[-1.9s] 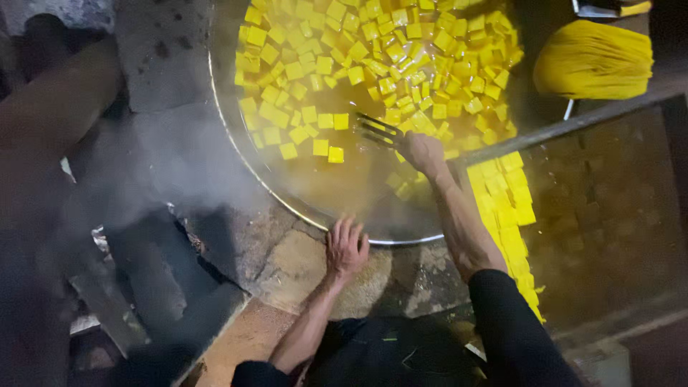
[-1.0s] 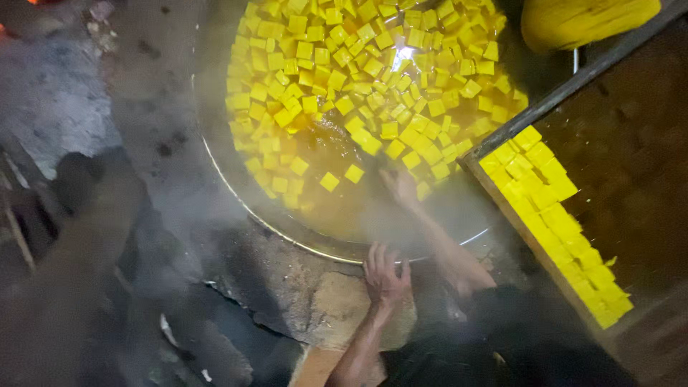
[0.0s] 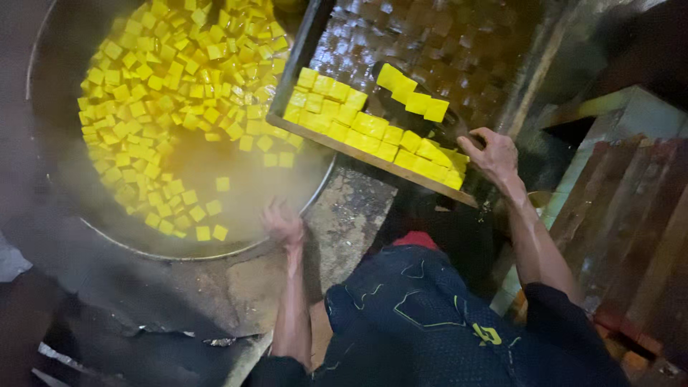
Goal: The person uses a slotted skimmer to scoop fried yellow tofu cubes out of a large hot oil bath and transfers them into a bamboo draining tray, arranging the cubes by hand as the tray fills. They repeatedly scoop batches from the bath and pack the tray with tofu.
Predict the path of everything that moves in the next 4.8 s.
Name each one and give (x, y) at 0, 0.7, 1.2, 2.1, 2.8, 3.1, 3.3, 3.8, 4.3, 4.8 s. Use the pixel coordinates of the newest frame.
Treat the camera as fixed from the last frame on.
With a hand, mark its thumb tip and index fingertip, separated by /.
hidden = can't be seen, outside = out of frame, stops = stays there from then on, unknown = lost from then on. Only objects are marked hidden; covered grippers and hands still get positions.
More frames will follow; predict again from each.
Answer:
black slotted skimmer: (417, 102) (469, 94) (380, 97) (198, 179) (183, 133) (170, 87) (273, 84) (502, 133) (517, 106) (535, 164)
row of yellow tofu cubes: (412, 92) (399, 116) hidden hidden hidden hidden hidden hidden hidden hidden
row of yellow tofu cubes: hidden hidden hidden hidden (161, 117) (143, 66) (248, 63) (472, 112) (448, 142) (439, 140)
left hand: (290, 200)/(283, 195) (435, 124)/(425, 96) (237, 192)/(209, 187) (287, 218)/(274, 212) (282, 223)/(272, 215) (280, 219)/(262, 211) (282, 220)/(258, 214) (294, 205)/(276, 195) (438, 149)/(432, 134) (442, 175)/(440, 149)
right hand: (457, 140)/(467, 134) (495, 139)/(506, 135) (410, 145)/(413, 144) (219, 176)/(229, 169) (199, 147)/(210, 150) (226, 121)/(232, 121) (327, 122)/(330, 122) (541, 177)/(550, 171) (548, 159)/(561, 154) (547, 211)/(549, 211)

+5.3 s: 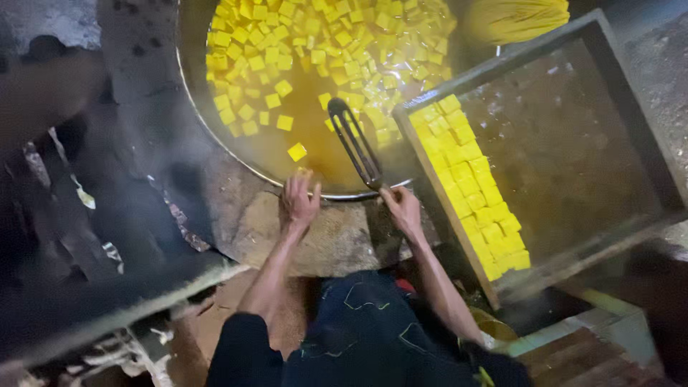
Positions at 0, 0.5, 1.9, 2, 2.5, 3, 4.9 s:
black slotted skimmer: (356, 146) (341, 124) (300, 72) (309, 87) (361, 134) (349, 48) (411, 143)
row of yellow tofu cubes: hidden hidden (289, 54) (303, 71) (355, 126) (344, 21) hidden
left hand: (323, 182)/(313, 165) (327, 198)/(315, 181) (327, 209)/(315, 194) (327, 208)/(316, 192) (326, 205)/(315, 188) (319, 203)/(309, 189) (347, 190)/(335, 172)
right hand: (381, 188)/(387, 190) (344, 135)/(354, 131) (316, 102)/(326, 106) (328, 126)/(337, 125) (362, 149)/(373, 154) (368, 103)/(365, 107) (420, 181)/(420, 180)

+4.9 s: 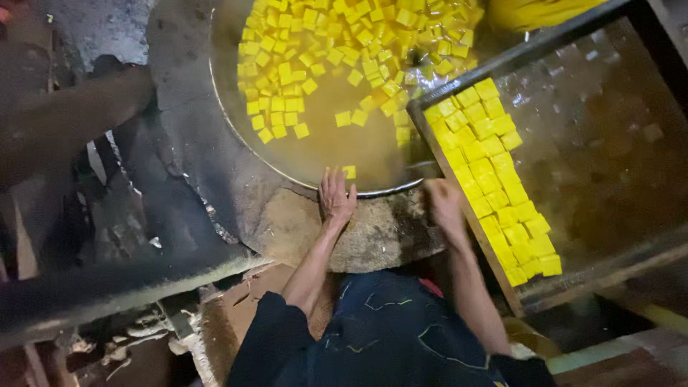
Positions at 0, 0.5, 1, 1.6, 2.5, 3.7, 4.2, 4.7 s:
black slotted skimmer: (419, 134) (351, 136) (321, 87) (363, 94) (473, 123) (605, 254) (597, 257) (572, 221)
row of yellow tofu cubes: hidden (341, 114) (315, 70) (354, 82) (463, 91) (511, 184) (511, 183) (510, 176)
left hand: (357, 184)/(345, 166) (365, 192)/(352, 179) (367, 203)/(354, 187) (367, 206)/(354, 189) (351, 193)/(337, 178) (516, 182)/(534, 171) (524, 203)/(526, 200) (472, 197)/(471, 182)
right hand: (428, 175)/(430, 174) (352, 146)/(368, 154) (334, 115)/(342, 119) (364, 116)/(376, 121) (483, 178)/(492, 174) (602, 309)/(621, 313) (591, 323)/(609, 327) (564, 276)/(581, 276)

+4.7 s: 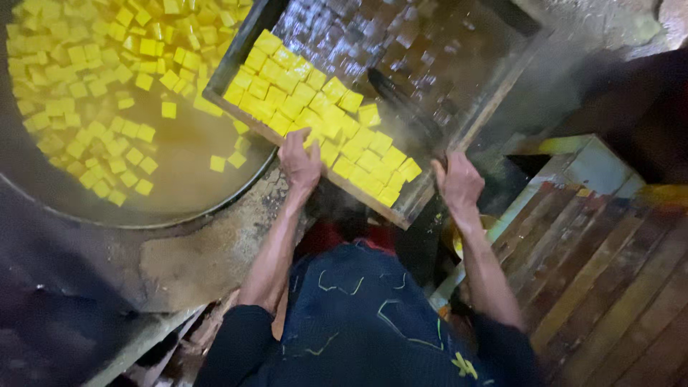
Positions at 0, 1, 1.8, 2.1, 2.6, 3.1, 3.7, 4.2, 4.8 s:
black slotted skimmer: (409, 111) (392, 112) (434, 338) (460, 280) (241, 104) (202, 131) (111, 108) (424, 146) (478, 127)
small yellow tofu scrap: (312, 138) (322, 132) (487, 277) hidden hidden hidden hidden hidden hidden
row of yellow tofu cubes: hidden hidden hidden hidden hidden hidden (71, 93) (409, 127) (406, 140)
left hand: (318, 139)/(309, 125) (334, 133)/(327, 112) (464, 283)/(470, 257) (366, 237)/(365, 234) (219, 193)/(214, 181) (236, 193)/(224, 186) (226, 196)/(219, 190) (226, 184)/(219, 180) (422, 152)/(417, 134)
right hand: (428, 161)/(440, 153) (401, 154)/(418, 145) (417, 353)/(411, 356) (444, 303)/(439, 302) (272, 150)/(279, 151) (211, 136)/(235, 135) (174, 133)/(188, 139) (457, 191)/(467, 191) (481, 181)/(497, 187)

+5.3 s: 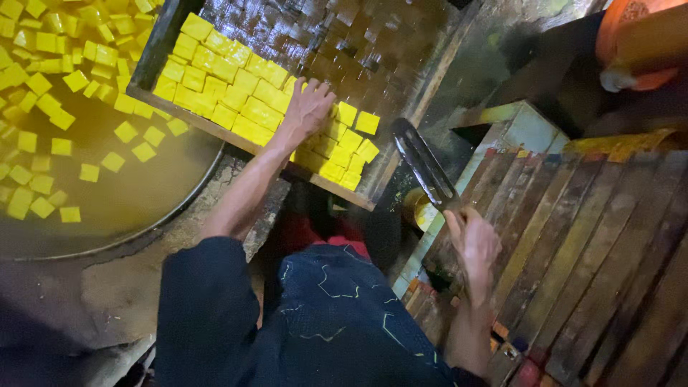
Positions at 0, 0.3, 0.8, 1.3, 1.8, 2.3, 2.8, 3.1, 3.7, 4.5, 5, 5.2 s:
black slotted skimmer: (425, 167) (403, 157) (378, 99) (130, 134) (69, 112) (388, 140) (438, 158) (448, 170) (132, 74) (47, 116) (62, 115) (48, 120)
single yellow tofu cube: hidden hidden hidden (85, 148) (31, 99) (374, 114) (375, 145) (356, 120) (368, 128) stops
row of yellow tofu cubes: hidden hidden hidden hidden hidden hidden hidden hidden hidden outside (16, 112) outside
left hand: (330, 101)/(334, 95) (359, 84)/(361, 81) (201, 157)/(192, 130) (172, 194)/(153, 189) (162, 201)/(148, 197) (165, 205)/(155, 199) (359, 158)/(352, 134) (370, 128)/(371, 114) (120, 193)/(95, 186) (150, 207)/(140, 202) (155, 209)/(146, 205) (158, 215)/(150, 211)
right hand: (447, 213)/(461, 216) (434, 200)/(450, 199) (400, 162)/(413, 159) (156, 146)/(181, 143) (137, 142)/(153, 144) (407, 200)/(415, 200) (445, 211)/(451, 212) (456, 211)/(456, 212) (205, 121)/(208, 117) (68, 131)/(95, 125) (94, 140)/(114, 144) (65, 140)/(87, 149)

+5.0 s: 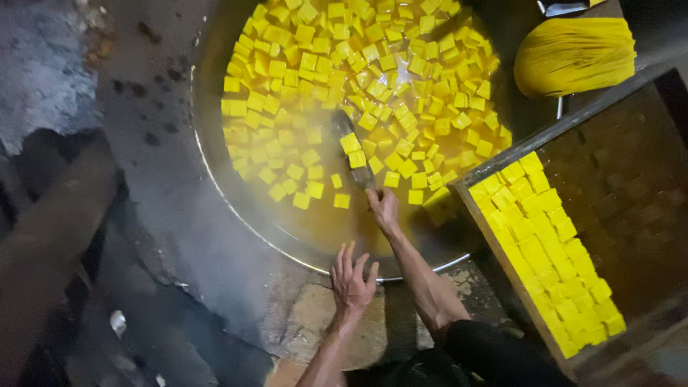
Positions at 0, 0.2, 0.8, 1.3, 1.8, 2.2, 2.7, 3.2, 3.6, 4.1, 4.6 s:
black slotted skimmer: (355, 153) (343, 150) (354, 117) (380, 197) (387, 151) (468, 130) (579, 198) (660, 225) (676, 315) (504, 192) (375, 202)
row of yellow tofu cubes: (354, 151) (341, 140) (354, 105) (382, 200) (389, 143) (483, 123) (586, 190) (576, 201) (564, 186) (559, 176) (559, 176)
left hand: (375, 266)/(365, 255) (370, 270)/(362, 260) (370, 270)/(361, 260) (368, 268)/(359, 260) (365, 266)/(356, 258) (363, 257)/(352, 252) (408, 249)/(405, 243) (560, 224)/(562, 208) (577, 193)/(569, 150) (385, 232)/(365, 217) (374, 256)/(356, 235)
right hand: (364, 184)/(369, 191) (345, 172)/(347, 182) (355, 155)/(359, 159) (391, 229)/(400, 230) (383, 186)/(388, 186) (458, 191)/(454, 190) (587, 240)/(588, 240) (642, 272)/(657, 267) (655, 361)/(654, 354) (510, 259)/(506, 252) (378, 214)/(395, 212)

